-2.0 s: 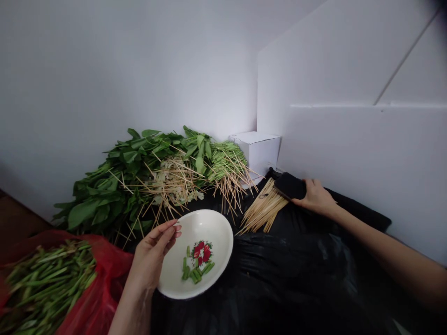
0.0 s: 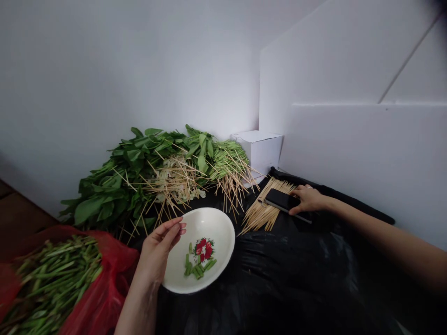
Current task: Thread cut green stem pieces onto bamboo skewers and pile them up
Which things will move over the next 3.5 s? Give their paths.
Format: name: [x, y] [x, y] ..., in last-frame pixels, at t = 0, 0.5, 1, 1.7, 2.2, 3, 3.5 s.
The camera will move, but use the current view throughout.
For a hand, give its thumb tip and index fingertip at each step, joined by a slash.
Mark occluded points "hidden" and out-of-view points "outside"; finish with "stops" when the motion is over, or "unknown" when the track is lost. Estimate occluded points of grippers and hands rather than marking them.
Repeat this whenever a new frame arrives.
black smartphone: [282, 200] [280, 200] [282, 198] [285, 203] [285, 201] [293, 210] [293, 209]
left hand: [181, 224]/[181, 220] [194, 235]/[196, 231] [202, 273]/[202, 254] [203, 240]/[202, 232] [203, 241]/[203, 233] [203, 240]/[202, 233] [199, 240]/[199, 233]
right hand: [290, 212]/[290, 197] [290, 212]/[287, 198] [290, 209]/[288, 191] [295, 214]/[289, 193] [290, 212]/[290, 190] [313, 228]/[304, 220] [290, 193]/[282, 187]

